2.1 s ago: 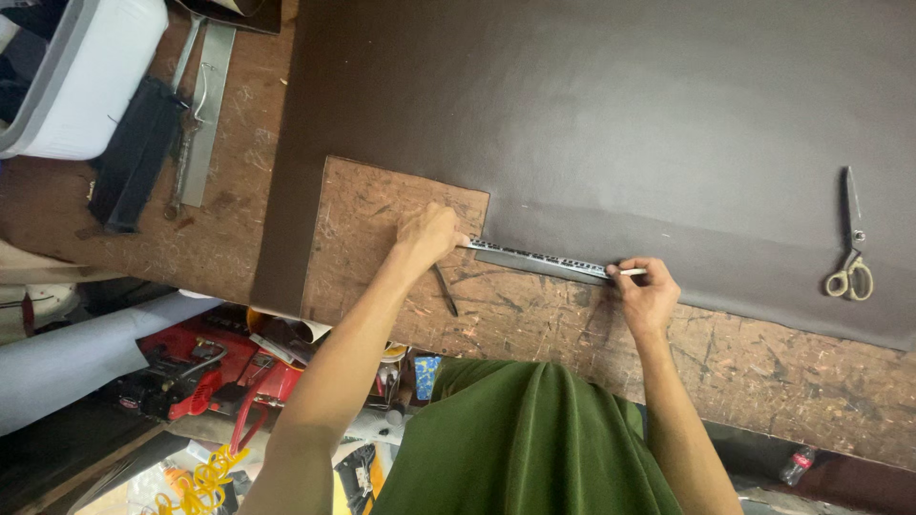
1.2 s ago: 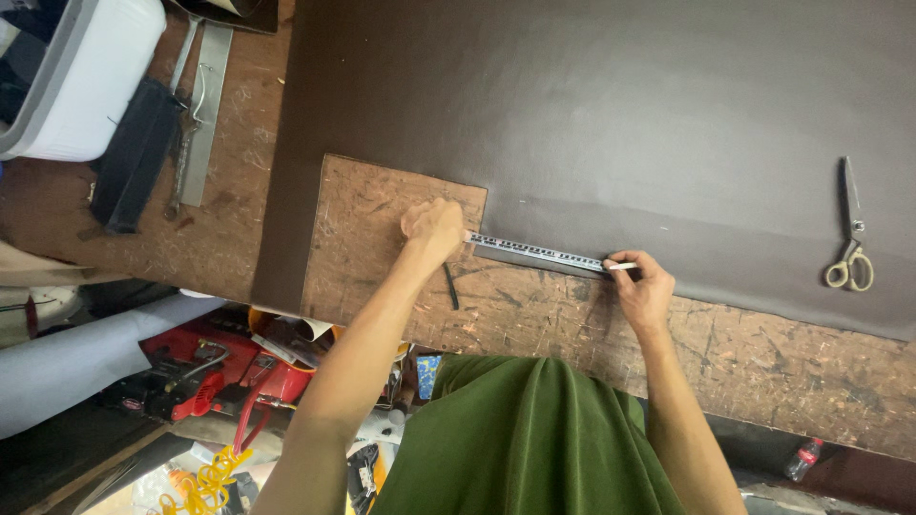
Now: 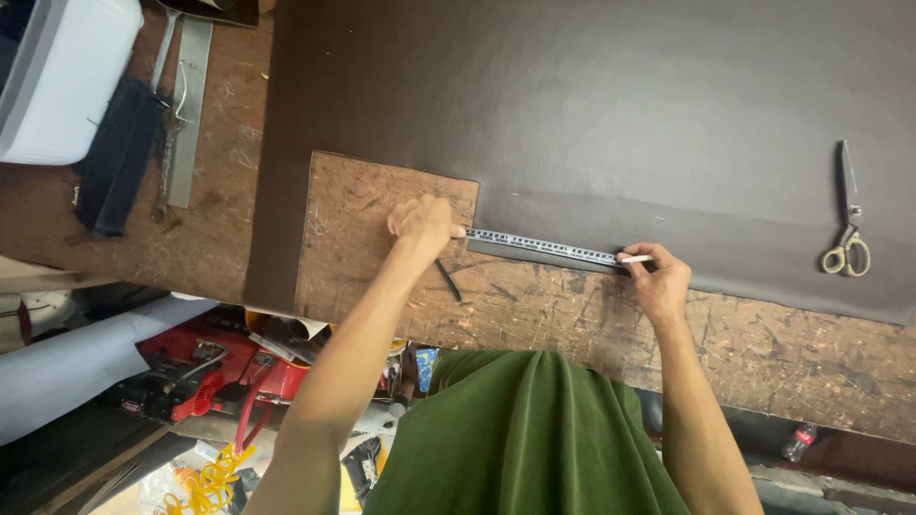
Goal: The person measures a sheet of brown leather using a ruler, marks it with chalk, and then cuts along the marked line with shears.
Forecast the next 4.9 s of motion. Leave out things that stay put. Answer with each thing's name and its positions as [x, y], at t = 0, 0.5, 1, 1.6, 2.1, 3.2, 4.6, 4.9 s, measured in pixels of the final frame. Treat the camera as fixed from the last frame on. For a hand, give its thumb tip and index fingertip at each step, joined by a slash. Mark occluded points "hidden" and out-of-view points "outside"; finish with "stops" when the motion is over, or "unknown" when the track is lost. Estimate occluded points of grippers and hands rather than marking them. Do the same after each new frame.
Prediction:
black retractable tape measure: [532, 245] [524, 244] [526, 244] [531, 242] [530, 242] [534, 253] [542, 233] [542, 226]
white chalk stick: [637, 259] [630, 259] [683, 266] [649, 265] [642, 266] [641, 275] [648, 258] [647, 246]
left hand: [463, 236]/[435, 236] [457, 233]/[439, 228] [451, 219]/[438, 220] [453, 226]/[437, 220] [455, 222]/[438, 220] [450, 234]/[443, 225] [467, 219]/[444, 210] [467, 216]/[446, 213]
right hand: [624, 257]/[628, 251] [618, 254]/[622, 249] [666, 258]/[673, 256] [640, 260]/[643, 253] [635, 260]/[637, 253] [631, 269]/[637, 263] [644, 252]/[643, 249] [643, 245]/[643, 239]

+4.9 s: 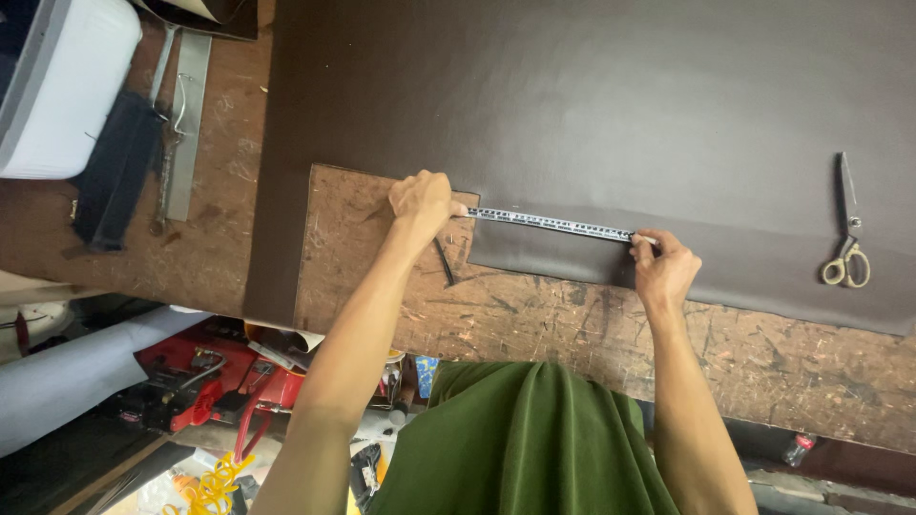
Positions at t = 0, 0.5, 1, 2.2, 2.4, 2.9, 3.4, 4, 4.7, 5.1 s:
black retractable tape measure: [538, 222] [538, 220] [538, 217] [532, 222] [533, 221] [589, 206] [667, 216] [665, 227] [668, 224] [662, 220]
white chalk stick: [646, 239] [645, 238] [645, 237] [640, 236] [641, 239] [728, 292] hidden hidden [795, 239] [799, 246]
brass-handled shears: [850, 229] [850, 229] [850, 229] [850, 229] [850, 229] [850, 229] [850, 229] outside [902, 169] [902, 169]
left hand: [462, 214]/[440, 212] [463, 206]/[446, 203] [464, 205]/[441, 205] [460, 208]/[441, 202] [457, 208]/[440, 202] [510, 206]/[484, 204] [593, 207]/[563, 199] [596, 211]/[572, 202] [592, 209]/[570, 201] [589, 207]/[567, 202]
right hand: [641, 238]/[641, 231] [641, 235]/[642, 228] [641, 237]/[640, 229] [638, 231]/[635, 225] [638, 237]/[633, 230] [722, 288]/[726, 281] [801, 239]/[831, 223] [874, 216]/[894, 200] [792, 235]/[791, 229] [798, 243]/[799, 237]

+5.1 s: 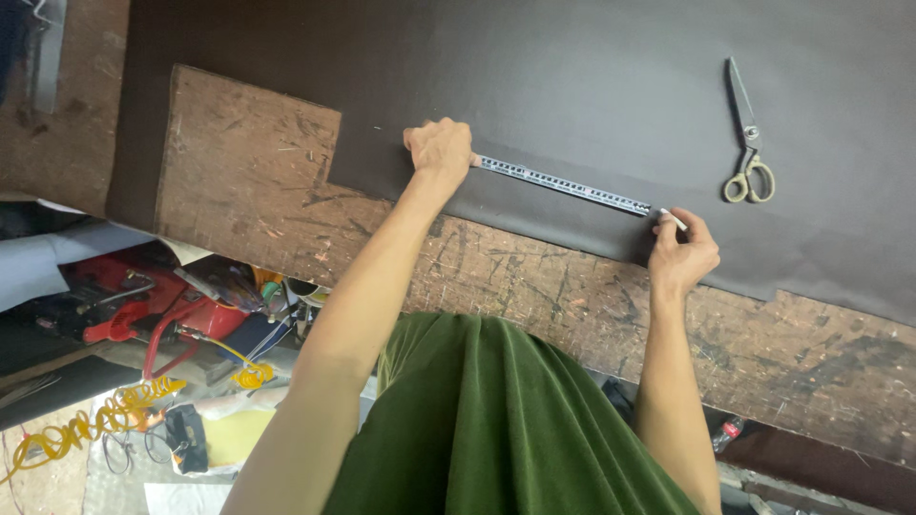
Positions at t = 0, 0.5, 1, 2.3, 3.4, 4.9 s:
black retractable tape measure: [551, 182] [556, 183] [551, 179] [546, 223] [560, 218] [554, 218]
white chalk stick: [673, 219] [669, 224] [659, 210] [672, 259] [670, 252] [666, 253]
left hand: [480, 162]/[459, 154] [484, 161]/[463, 149] [478, 157]/[456, 149] [475, 200]/[450, 193] [486, 200]/[462, 192] [482, 199]/[459, 191]
right hand: [671, 216]/[674, 210] [669, 218]/[670, 217] [657, 207]/[658, 205] [667, 254]/[672, 247] [665, 248]/[670, 241] [662, 250]/[666, 242]

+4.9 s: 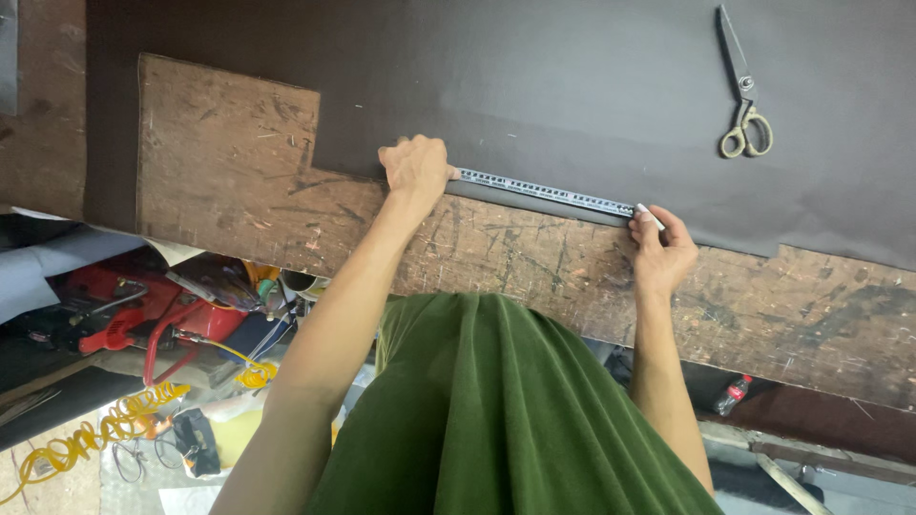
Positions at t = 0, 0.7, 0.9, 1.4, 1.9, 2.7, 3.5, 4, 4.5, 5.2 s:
black retractable tape measure: [534, 190] [531, 188] [529, 190] [527, 189] [625, 207] [658, 203] [655, 202] [654, 197] [651, 191] [647, 185]
white chalk stick: [650, 217] [641, 216] [637, 212] [646, 220] [681, 283] [717, 282] [711, 282] [717, 282] [717, 274] [715, 274]
left hand: [459, 177]/[434, 170] [454, 176]/[431, 169] [452, 177]/[429, 169] [458, 184]/[433, 179] [547, 192]/[521, 185] [577, 188]/[552, 172] [573, 189]/[548, 176] [576, 188]/[547, 174] [569, 182]/[554, 177] [565, 178]/[554, 175]
right hand: [645, 215]/[649, 206] [636, 212]/[635, 209] [636, 206]/[635, 201] [651, 224]/[649, 218] [678, 279]/[680, 275] [717, 282]/[714, 275] [710, 281]/[707, 274] [715, 279]/[713, 271] stops

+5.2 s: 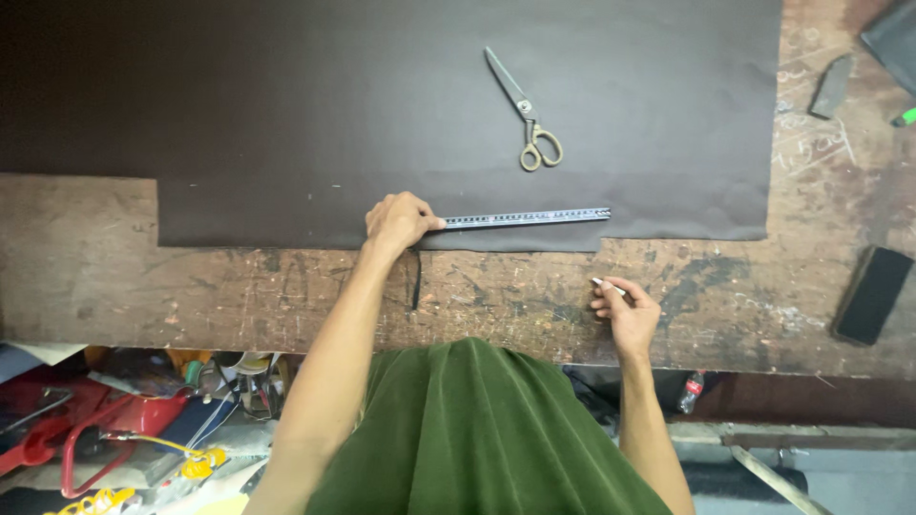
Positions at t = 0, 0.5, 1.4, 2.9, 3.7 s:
black retractable tape measure: [512, 219] [515, 222] [461, 222] [506, 284] [506, 284]
white chalk stick: [607, 286] [610, 293] [606, 296] [588, 289] [548, 295]
left hand: [443, 224]/[436, 223] [446, 225]/[437, 220] [452, 226]/[442, 220] [400, 263]/[394, 247] [335, 258]/[334, 238]
right hand: [607, 286]/[605, 278] [608, 292]/[606, 286] [610, 297]/[607, 289] [584, 280]/[588, 272] [540, 301]/[547, 299]

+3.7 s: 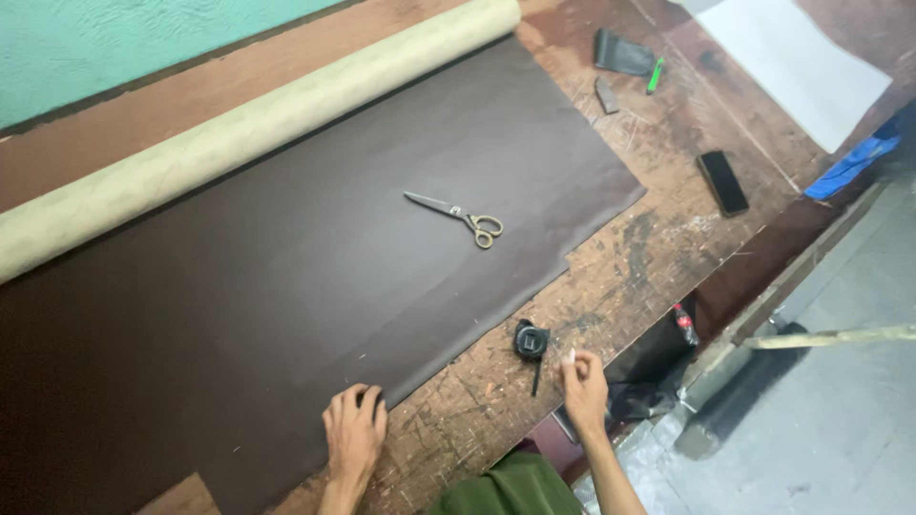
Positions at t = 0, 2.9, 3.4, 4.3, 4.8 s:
white chalk stick: [572, 356] hidden hidden [724, 291] outside
right hand: [569, 364]/[572, 360] [459, 353]/[467, 346] [454, 358]/[462, 352] [712, 299]/[713, 297] outside/[902, 242]

